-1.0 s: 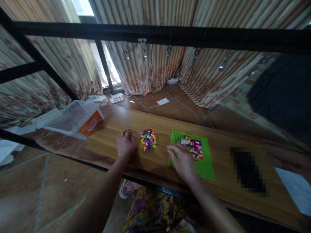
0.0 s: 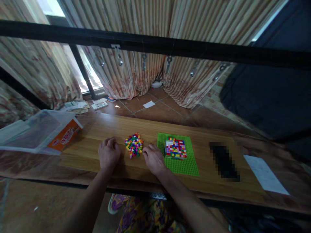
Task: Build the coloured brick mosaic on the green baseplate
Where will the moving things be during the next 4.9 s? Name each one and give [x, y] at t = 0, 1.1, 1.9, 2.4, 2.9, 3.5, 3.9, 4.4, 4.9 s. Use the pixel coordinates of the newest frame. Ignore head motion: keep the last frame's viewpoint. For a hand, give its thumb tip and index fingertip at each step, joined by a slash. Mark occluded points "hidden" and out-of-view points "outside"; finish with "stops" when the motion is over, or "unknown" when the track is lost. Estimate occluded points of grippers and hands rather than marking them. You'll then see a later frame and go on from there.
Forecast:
small toy brick: [142, 152] [180, 140] [174, 139] [174, 140] hidden hidden hidden hidden hidden
small toy brick: hidden hidden hidden hidden hidden [139, 157] [181, 141] [177, 139] hidden
right hand: [143, 152]/[142, 155] [182, 139]/[179, 139] [175, 139]/[173, 140] [175, 140]/[174, 140] [142, 160]/[140, 161] [141, 158]/[138, 162] [183, 141]/[178, 141] [179, 139]/[175, 131] [179, 140]/[174, 134]

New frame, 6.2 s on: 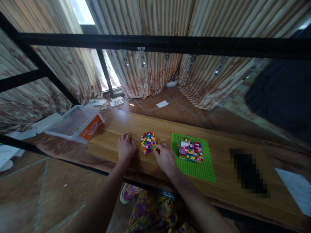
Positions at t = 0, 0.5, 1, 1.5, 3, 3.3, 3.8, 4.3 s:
small yellow brick: [155, 150] [160, 153] [197, 148] [197, 140] hidden hidden hidden hidden
small toy brick: hidden hidden hidden hidden hidden hidden [155, 147] [200, 145]
right hand: [156, 151]/[155, 150] [161, 154]/[160, 156] [199, 151]/[195, 148] [198, 140]/[196, 139] [182, 143]/[178, 142] [157, 148]/[153, 147] [156, 149]/[153, 151] [201, 146]/[196, 145]

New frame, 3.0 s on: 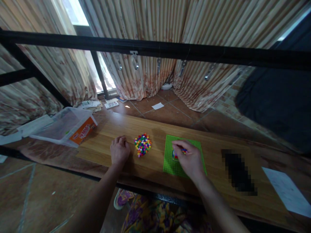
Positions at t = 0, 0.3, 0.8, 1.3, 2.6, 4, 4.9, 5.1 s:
small toy brick: hidden hidden [149, 149] [192, 147] [189, 144] hidden hidden hidden
small toy brick: hidden hidden hidden hidden hidden [156, 151] [194, 144] [194, 143]
right hand: [175, 146]/[171, 145] [151, 151]/[147, 150] [150, 152]/[148, 154] [194, 148]/[189, 147] [192, 144]/[188, 145] [158, 151]/[155, 153] [195, 145]/[191, 138] [195, 144]/[191, 136]

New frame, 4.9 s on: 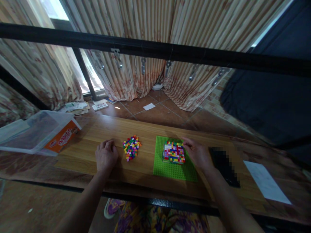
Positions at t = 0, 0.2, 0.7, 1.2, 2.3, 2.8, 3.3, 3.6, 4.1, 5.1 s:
small toy brick: hidden hidden hidden hidden hidden hidden hidden [134, 158] [143, 153] [171, 143]
right hand: [184, 145]/[180, 138] [184, 144]/[180, 136] [183, 144]/[178, 135] [181, 142]/[173, 135] [174, 155]/[173, 136] [176, 161]/[176, 138] [139, 159]/[136, 157] [135, 159]/[132, 158] [145, 156]/[142, 154] [174, 143]/[170, 144]

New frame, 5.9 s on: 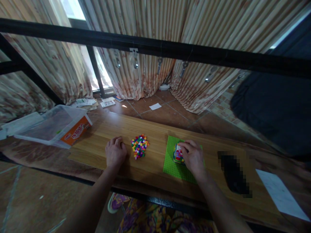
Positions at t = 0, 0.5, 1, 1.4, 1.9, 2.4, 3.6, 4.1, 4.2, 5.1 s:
small dark brick: hidden hidden hidden hidden [142, 156] [151, 162] [181, 144] [180, 144] hidden hidden
right hand: [181, 146]/[177, 146] [182, 147]/[176, 146] [181, 147]/[175, 147] [174, 149]/[171, 147] [143, 157]/[142, 156] [154, 163]/[151, 165] [185, 144]/[181, 144] [182, 144]/[179, 144] [183, 144]/[180, 144] [184, 148]/[178, 146]

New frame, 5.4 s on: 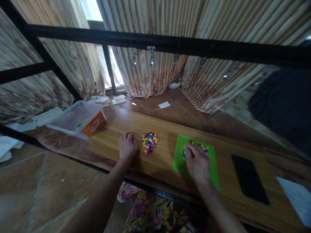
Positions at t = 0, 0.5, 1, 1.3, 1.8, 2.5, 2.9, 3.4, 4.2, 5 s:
small red brick: hidden [148, 151] [164, 151] [197, 146] [191, 143] [193, 144] hidden hidden hidden hidden
small toy brick: hidden hidden hidden hidden hidden hidden hidden [151, 152] [176, 153] [193, 144]
right hand: [187, 149]/[183, 146] [149, 153]/[147, 154] [167, 153]/[162, 152] [198, 146]/[195, 146] [195, 143]/[193, 144] [194, 144]/[190, 146] [192, 149]/[188, 147] [152, 154]/[148, 154] [179, 155]/[175, 154] [195, 143]/[194, 145]

